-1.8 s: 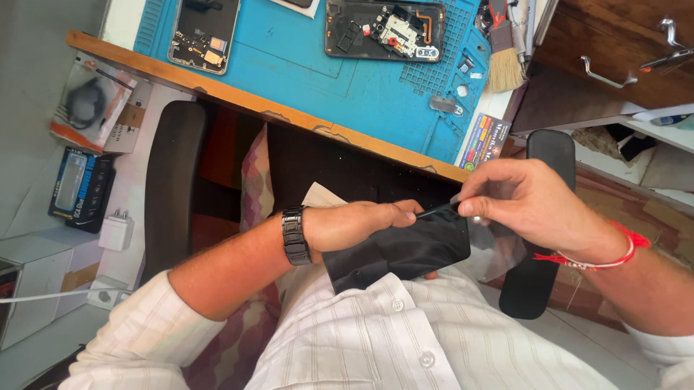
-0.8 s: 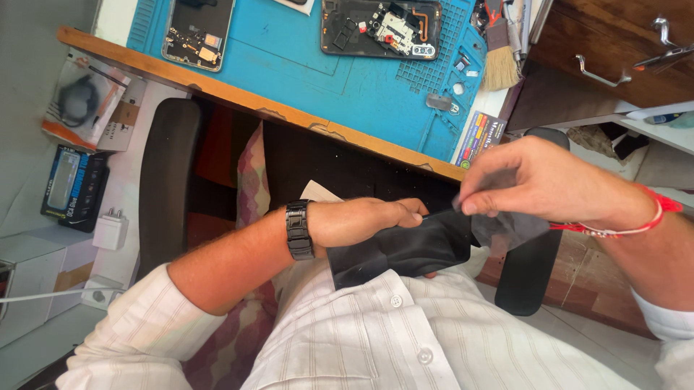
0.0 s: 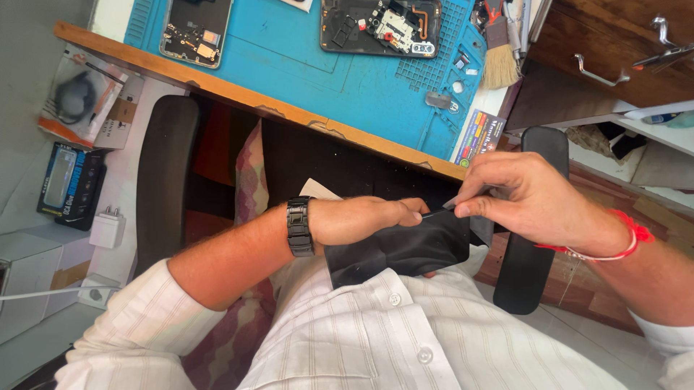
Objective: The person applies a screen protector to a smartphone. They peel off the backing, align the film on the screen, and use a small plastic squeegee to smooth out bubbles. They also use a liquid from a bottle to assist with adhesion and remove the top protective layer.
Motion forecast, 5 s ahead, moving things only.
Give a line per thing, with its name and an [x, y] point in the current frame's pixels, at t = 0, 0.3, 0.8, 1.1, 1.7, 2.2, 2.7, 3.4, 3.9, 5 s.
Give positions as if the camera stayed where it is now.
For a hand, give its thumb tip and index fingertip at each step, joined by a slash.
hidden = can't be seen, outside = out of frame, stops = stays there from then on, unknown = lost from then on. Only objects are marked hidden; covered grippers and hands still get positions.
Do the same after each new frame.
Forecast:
clear plastic film sheet: [484, 222] [485, 222] [494, 209] [496, 232] [496, 240] [502, 235] [496, 246] [491, 238] [505, 229] [491, 222]
left hand: [416, 218]/[438, 231] [415, 219]/[430, 218] [413, 215]/[434, 228] [411, 218]/[433, 232] [411, 218]/[429, 234] [410, 217]/[430, 230] [411, 223]/[425, 238] [419, 224]/[430, 238] [420, 228]/[428, 240] [420, 218]/[433, 211]
right hand: [461, 212]/[464, 209] [453, 212]/[458, 209] [464, 209]/[463, 196] [466, 222]/[466, 203] [467, 228]/[467, 204] [462, 221]/[466, 199] [463, 254]/[464, 221] [479, 215]/[486, 210] [485, 222]/[488, 205] [441, 210]/[444, 204]

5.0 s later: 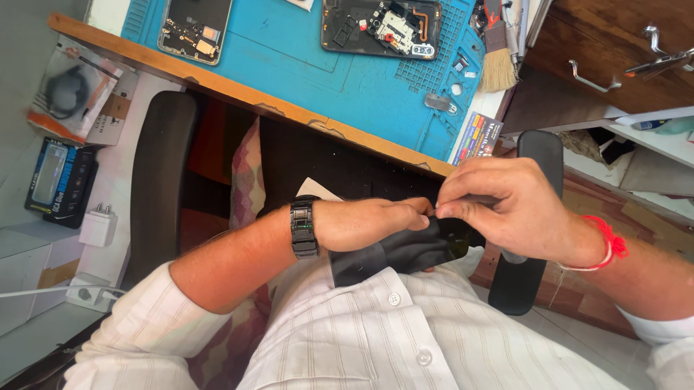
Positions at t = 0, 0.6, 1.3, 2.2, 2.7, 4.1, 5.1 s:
black smartphone: [401, 249] [403, 247] [398, 242] [395, 237] [395, 239] [398, 251] [419, 212]
clear plastic film sheet: [491, 224] [473, 198] [474, 222] [481, 246] [486, 236] hidden [460, 162]
left hand: [420, 219]/[432, 212] [419, 217]/[434, 210] [406, 218]/[427, 231] [405, 215]/[427, 227] [406, 216]/[429, 230] [415, 214]/[424, 232] [391, 171]/[447, 185]
right hand: [442, 211]/[445, 206] [464, 211]/[455, 184] [471, 245]/[484, 209] [484, 202]/[486, 201] [472, 200]/[470, 190] [432, 218]/[430, 215] [488, 178]/[491, 187]

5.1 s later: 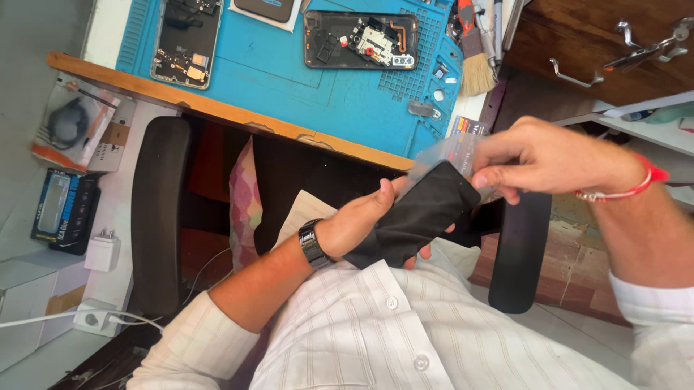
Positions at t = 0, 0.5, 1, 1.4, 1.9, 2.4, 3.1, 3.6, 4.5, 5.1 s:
black smartphone: [412, 217] [396, 202] [382, 201] [381, 203] [378, 205] [375, 201] [371, 208] [369, 208] [378, 209] [399, 214]
clear plastic film sheet: [450, 165] [454, 160] [443, 157] [441, 159] [440, 161] [433, 155] [428, 162] [424, 161] [434, 165] [464, 198]
clear plastic film sheet: hidden hidden hidden hidden [485, 114] [498, 131] [535, 126] [531, 119] [550, 80] [423, 97]
left hand: [381, 179]/[439, 188] [359, 177]/[399, 144] [346, 151]/[373, 131] [339, 145]/[371, 132] [329, 150]/[369, 134] [328, 150]/[364, 128] [330, 143]/[363, 143] [329, 142]/[356, 143] [350, 136]/[375, 140] [393, 141]/[422, 148]
right hand: [478, 180]/[483, 187] [461, 206]/[466, 218] [499, 153]/[495, 144] [457, 139]/[500, 113] [474, 115]/[497, 106] [496, 126]/[501, 115] [564, 152]/[567, 140] [559, 146]/[570, 134] [516, 143]/[511, 121] [446, 165]/[447, 158]

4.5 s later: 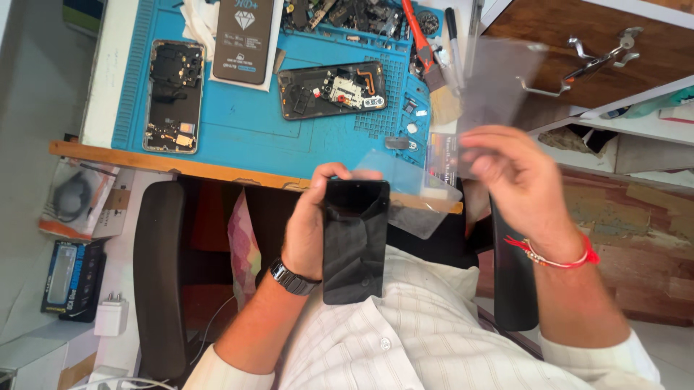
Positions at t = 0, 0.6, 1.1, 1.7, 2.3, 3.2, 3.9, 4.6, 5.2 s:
black smartphone: [355, 242] [378, 243] [382, 245] [370, 241] [368, 244] [371, 246] [372, 244] [367, 245] [364, 243]
clear plastic film sheet: [401, 194] [435, 220] [435, 218] [399, 175] [384, 182] [390, 185] [396, 186] [391, 186] [389, 185]
clear plastic film sheet: [496, 103] [380, 134] [374, 131] [400, 78] [462, 115] [440, 125] [408, 110] [383, 156] [383, 163]
left hand: [320, 177]/[343, 178] [361, 176]/[390, 178] [368, 174]/[416, 182] [347, 175]/[391, 178] [346, 175]/[378, 184] [354, 178]/[385, 188] [359, 176]/[393, 184] [328, 170]/[389, 187] [318, 170]/[386, 182]
right hand: [476, 162]/[469, 143] [411, 192]/[411, 186] [401, 183]/[405, 181] [432, 151]/[424, 128] [448, 169]/[506, 110] [442, 173]/[438, 164] [433, 191]/[431, 183] [435, 204]/[433, 203] [419, 211]/[424, 210]

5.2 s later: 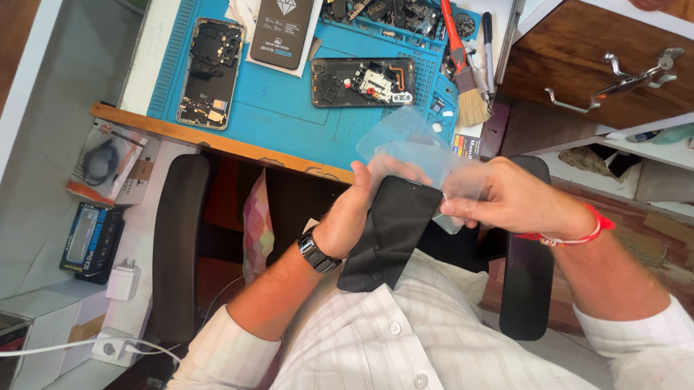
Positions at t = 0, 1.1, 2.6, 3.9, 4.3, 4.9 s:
black smartphone: [390, 234] [398, 241] [391, 246] [382, 244] [371, 245] [384, 243]
clear plastic film sheet: [421, 180] [396, 178] [395, 177] [390, 175] [382, 181] [394, 178]
clear plastic film sheet: [414, 159] [402, 171] [388, 199] [375, 206] [375, 214] [376, 218]
left hand: [353, 157]/[416, 177] [357, 210]/[355, 214] [355, 223]/[352, 231] [345, 243]/[347, 249] [330, 223]/[328, 233] [347, 259]/[344, 261]
right hand: [446, 210]/[451, 210] [443, 196]/[442, 199] [434, 217]/[434, 225] [424, 214]/[421, 219] [410, 241]/[413, 249] [425, 213]/[425, 219]

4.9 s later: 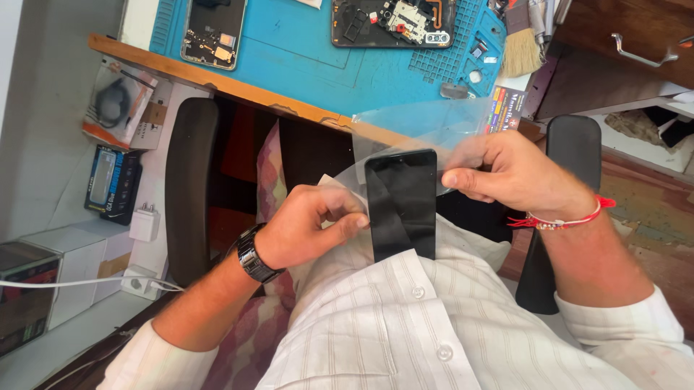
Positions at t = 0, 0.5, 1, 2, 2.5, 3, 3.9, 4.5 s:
black smartphone: [402, 208] [398, 204] [401, 201] [393, 192] [392, 192] [394, 199] [416, 201] [412, 203]
clear plastic film sheet: [420, 136] [432, 135] [426, 127] [412, 109] [415, 109] [417, 123] [440, 128] [423, 126]
clear plastic film sheet: [396, 180] [398, 182] [393, 177] [387, 170] [386, 167] [393, 173] [394, 176] [400, 171]
left hand: [361, 223]/[357, 224] [352, 190]/[349, 203] [359, 205]/[354, 208] [352, 195]/[338, 197] [359, 182]/[352, 184] [346, 190]/[350, 185] [368, 212]/[371, 193] [362, 221]/[368, 201]
right hand: [451, 177]/[449, 184] [440, 209]/[444, 218] [447, 184]/[448, 195] [435, 177]/[434, 187] [433, 176]/[434, 191] [427, 199]/[444, 216] [454, 174]/[475, 192] [443, 166]/[463, 186]

